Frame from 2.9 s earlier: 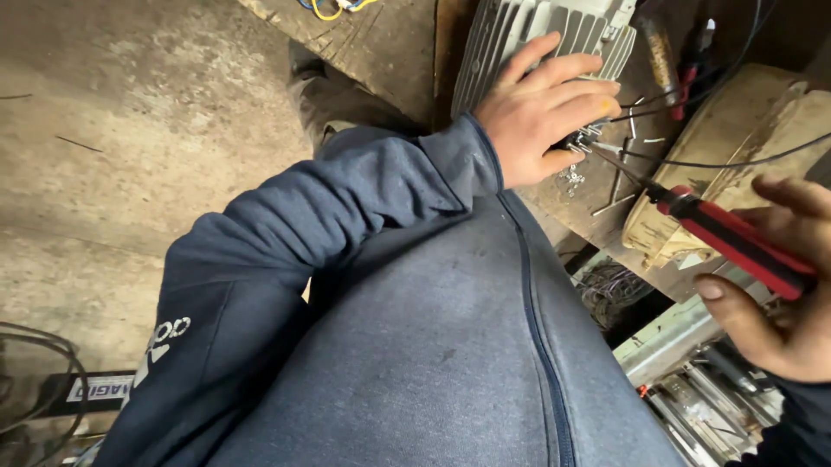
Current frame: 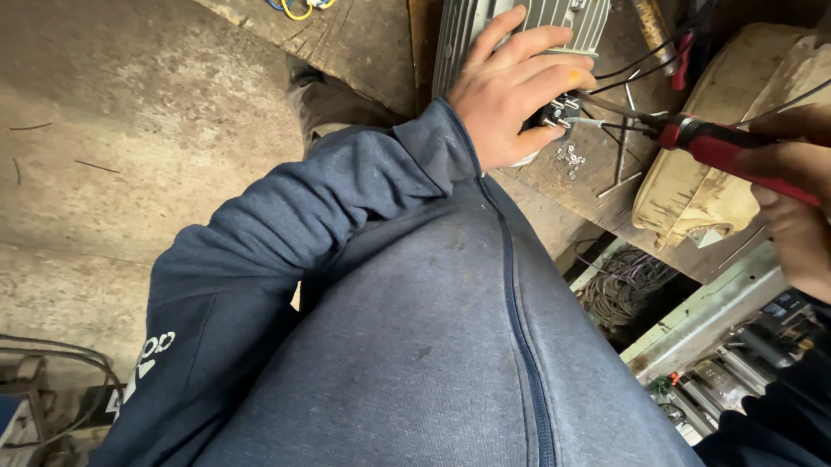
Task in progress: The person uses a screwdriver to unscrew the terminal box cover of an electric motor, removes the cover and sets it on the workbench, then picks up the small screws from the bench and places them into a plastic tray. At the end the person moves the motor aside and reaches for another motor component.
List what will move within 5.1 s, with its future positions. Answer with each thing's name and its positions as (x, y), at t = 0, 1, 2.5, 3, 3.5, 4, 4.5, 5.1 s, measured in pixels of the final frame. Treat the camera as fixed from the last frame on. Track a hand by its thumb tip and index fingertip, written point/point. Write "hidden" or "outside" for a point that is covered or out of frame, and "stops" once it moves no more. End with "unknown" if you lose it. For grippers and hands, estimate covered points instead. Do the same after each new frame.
red and black screwdriver: (708, 140) (693, 147) (685, 211) (704, 236) (725, 263) (748, 292) (716, 276) (664, 219)
grey finned electric motor: (517, 45) (518, 47) (544, 97) (559, 114) (540, 110) (539, 111) (541, 116) (549, 118)
left hand: (556, 131)/(587, 81) (556, 127)/(584, 82) (550, 146)/(587, 136) (554, 150)/(584, 136) (539, 139)/(556, 127) (541, 147)/(555, 140) (545, 156)/(566, 146) (554, 161)/(573, 149)
right hand: (746, 176)/(740, 160) (737, 205)/(769, 176) (691, 262)/(710, 234) (697, 265)/(707, 232) (702, 296)/(738, 257) (715, 326)/(787, 269) (704, 310)/(741, 261) (644, 252)/(698, 240)

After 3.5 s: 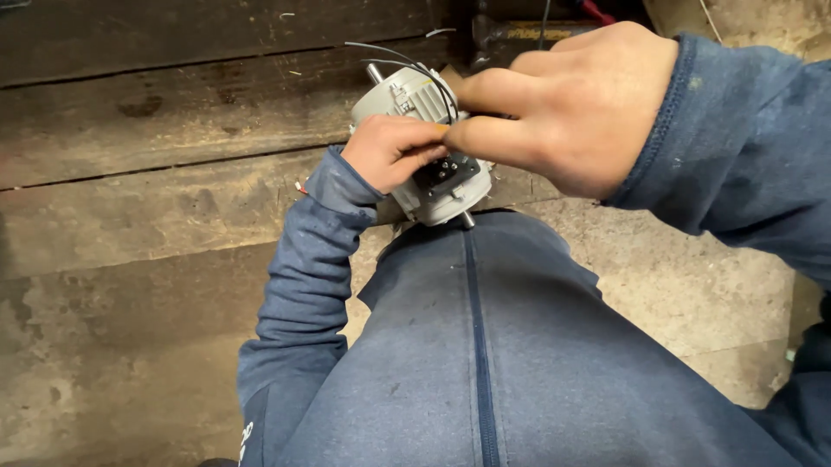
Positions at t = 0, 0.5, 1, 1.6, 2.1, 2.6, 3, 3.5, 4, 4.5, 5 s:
red and black screwdriver: (440, 138) (447, 144) (455, 148) (466, 136) (475, 137) (464, 143) (461, 143) (445, 135) (453, 147) (460, 143) (457, 152)
right hand: (502, 163)/(457, 125) (466, 181)/(456, 107) (482, 174)/(470, 123) (479, 167)/(527, 119) (489, 165)/(546, 112) (507, 182)/(479, 119) (493, 171)/(522, 113) (482, 172)/(473, 106) (470, 184)/(469, 126) (461, 174)/(502, 120) (457, 164)/(488, 111)

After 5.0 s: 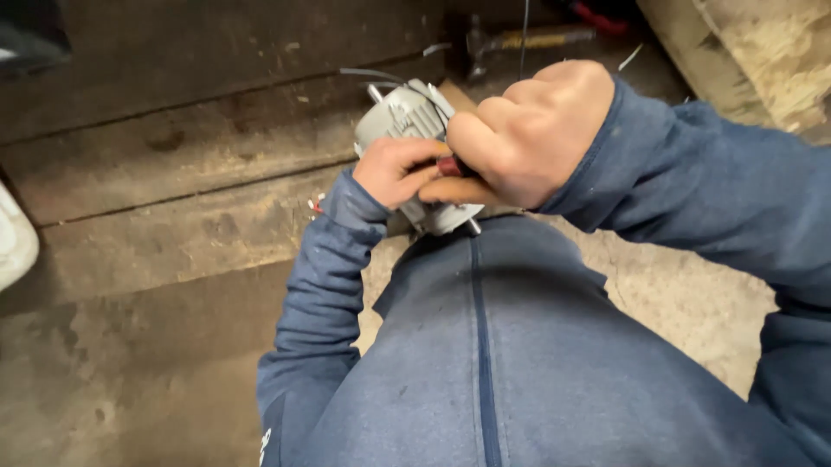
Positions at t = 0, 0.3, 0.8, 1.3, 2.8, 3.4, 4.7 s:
left hand: (446, 169)/(454, 158) (436, 176)/(446, 161) (438, 176)/(446, 164) (442, 177)/(445, 161) (453, 186)/(458, 163) (449, 185)/(461, 163) (457, 184)/(461, 172)
right hand: (452, 178)/(479, 126) (459, 181)/(474, 145) (453, 191)/(472, 156) (478, 188)/(438, 160) (480, 194)/(476, 159) (458, 210)/(495, 142) (475, 208)/(478, 151)

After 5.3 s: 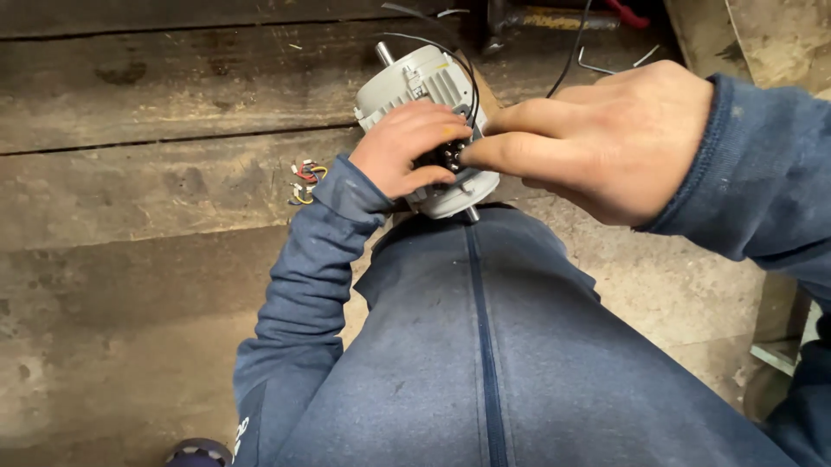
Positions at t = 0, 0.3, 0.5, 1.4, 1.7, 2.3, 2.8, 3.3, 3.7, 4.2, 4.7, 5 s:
red and black screwdriver: hidden (499, 147) (498, 149) (491, 158) (483, 144) (494, 165) (472, 154) (495, 149) (483, 150) (467, 151) (490, 138) (489, 188)
grey finned electric motor: (426, 130) (424, 128) (427, 129) (424, 131) (419, 132) (417, 144) (420, 143) (414, 144) (416, 145) (412, 142) (409, 139) (423, 139)
left hand: (454, 181)/(465, 130) (455, 175)/(462, 129) (457, 177)/(464, 129) (470, 167)/(476, 145) (459, 168)/(466, 148) (468, 186)/(469, 173) (467, 185)/(468, 172) (462, 186)/(462, 173) (464, 182)/(466, 171) (459, 182)/(465, 170) (461, 164)/(460, 147) (455, 183)/(466, 167)
right hand: (535, 179)/(474, 144) (511, 181)/(573, 133) (513, 172)/(498, 101) (492, 189)/(469, 117) (457, 178)/(472, 140) (476, 195)/(479, 128) (481, 222)/(479, 126) (509, 150)/(458, 197) (497, 177)/(474, 203) (463, 172)/(427, 184) (504, 125)/(451, 120) (502, 185)/(472, 175)

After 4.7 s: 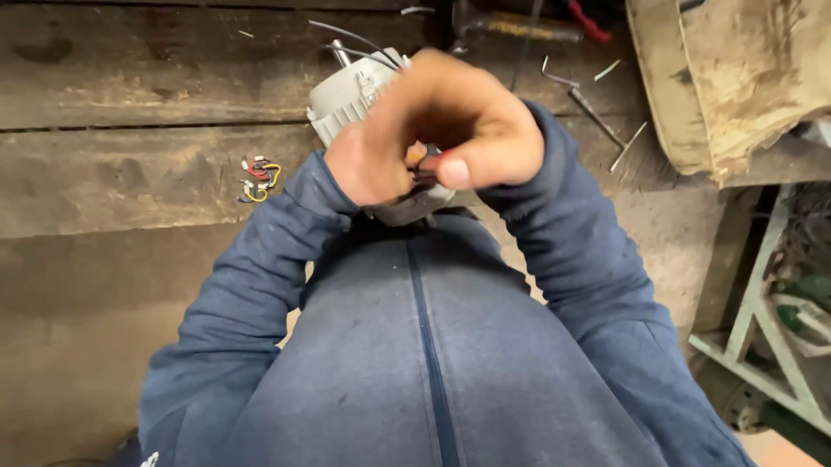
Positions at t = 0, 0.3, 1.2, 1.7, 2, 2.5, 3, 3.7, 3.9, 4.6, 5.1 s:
red and black screwdriver: (434, 163) (435, 211) (451, 193) (461, 182) (467, 171) (470, 174) (486, 165) (445, 184) (436, 162) (505, 142) (487, 148)
grey finned electric motor: (370, 126) (383, 130) (387, 128) (391, 128) (396, 128) (393, 129) (401, 125) (387, 129) (389, 131) (391, 115) (387, 119)
left hand: (425, 156)/(425, 138) (416, 179)/(427, 163) (433, 171)/(439, 155) (435, 169)/(442, 153) (430, 165)/(436, 155) (437, 173)/(440, 154) (447, 164)/(452, 151) (456, 165)/(464, 150) (468, 161)/(473, 145) (482, 148)/(492, 131) (479, 153)/(486, 133)
right hand: (447, 154)/(394, 137) (446, 211)/(419, 194) (441, 211)/(419, 230) (452, 211)/(416, 220) (474, 166)/(456, 146) (459, 180)/(452, 158) (492, 189)/(454, 176) (492, 167)/(471, 153) (488, 177)/(462, 131) (549, 188)/(521, 87) (515, 188)/(496, 98)

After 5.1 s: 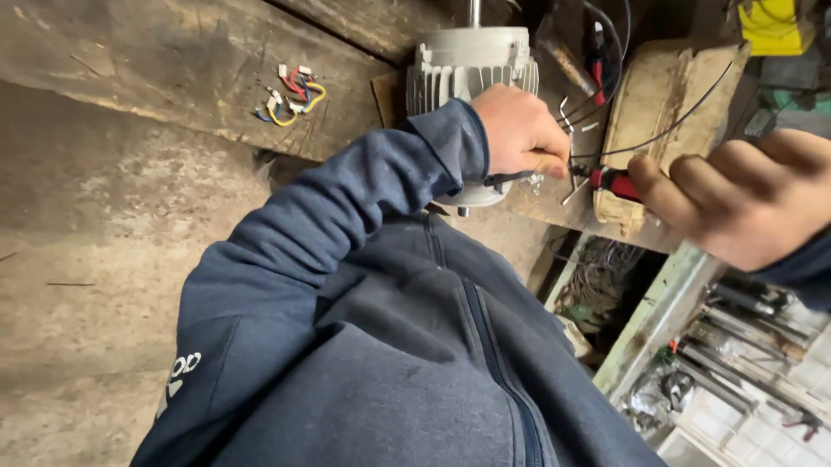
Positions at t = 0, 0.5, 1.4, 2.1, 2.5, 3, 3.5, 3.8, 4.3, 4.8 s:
red and black screwdriver: (619, 183) (616, 177) (649, 173) (638, 179) (637, 180) (613, 171) (612, 164) (609, 166) (617, 166) (632, 253)
grey finned electric motor: (471, 114) (467, 105) (479, 96) (473, 105) (478, 105) (469, 116) (466, 120) (467, 115) (466, 107) (488, 127)
left hand: (563, 179)/(557, 164) (557, 172)/(552, 161) (580, 170)/(570, 154) (572, 170)/(567, 158) (576, 168)/(568, 158) (556, 153)/(557, 152) (551, 142)/(550, 148) (558, 150)/(550, 154) (562, 160)/(563, 151) (495, 207)/(530, 133)
right hand: (637, 217)/(649, 154) (632, 216)/(645, 156) (649, 208)/(668, 181) (638, 189)/(658, 182) (648, 197)/(661, 201) (627, 191)/(640, 157) (624, 183)/(645, 147) (634, 162)/(649, 137) (620, 179)/(648, 169) (643, 275)/(632, 254)

